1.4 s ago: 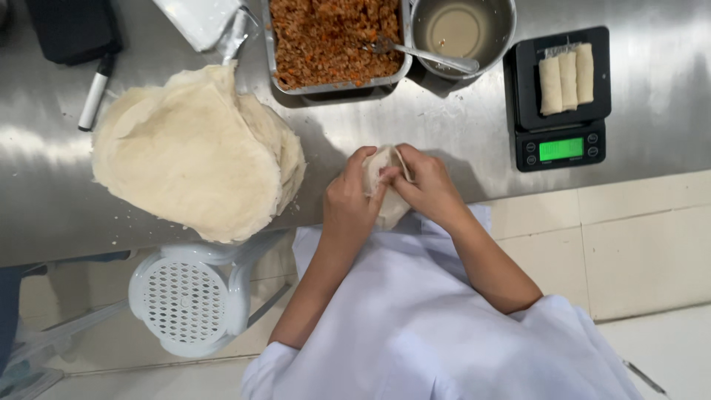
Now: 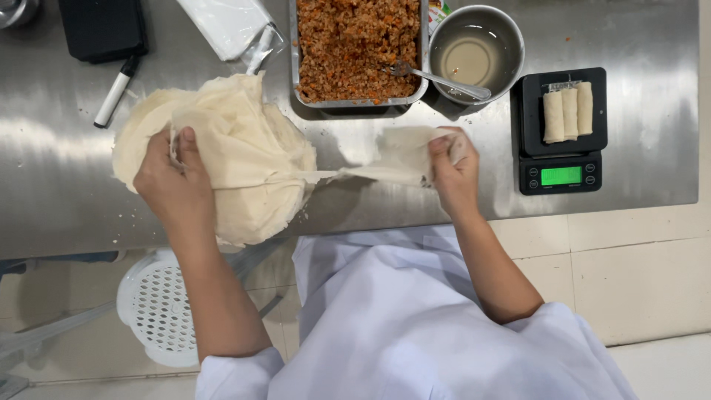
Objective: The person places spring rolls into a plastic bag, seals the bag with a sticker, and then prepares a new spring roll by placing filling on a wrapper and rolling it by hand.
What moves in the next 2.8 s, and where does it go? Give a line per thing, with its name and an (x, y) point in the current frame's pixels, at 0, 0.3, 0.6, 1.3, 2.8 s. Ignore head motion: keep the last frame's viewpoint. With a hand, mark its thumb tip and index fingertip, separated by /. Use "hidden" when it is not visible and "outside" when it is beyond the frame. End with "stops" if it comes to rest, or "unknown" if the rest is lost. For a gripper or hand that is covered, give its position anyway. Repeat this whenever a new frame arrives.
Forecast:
thin translucent spring roll wrapper: (402, 156) (376, 150) (389, 147) (392, 177) (378, 164)
wrinkled pale spring roll wrapper: (228, 144) (242, 151) (235, 150) (225, 160) (225, 160)
left hand: (181, 125)/(182, 136) (192, 132)/(193, 137) (174, 143)/(175, 134) (381, 163)/(387, 125) (354, 199)/(365, 197)
right hand: (435, 141)/(429, 143) (389, 160)/(412, 134) (332, 173)/(332, 173) (422, 157)/(422, 151) (458, 71)/(462, 75)

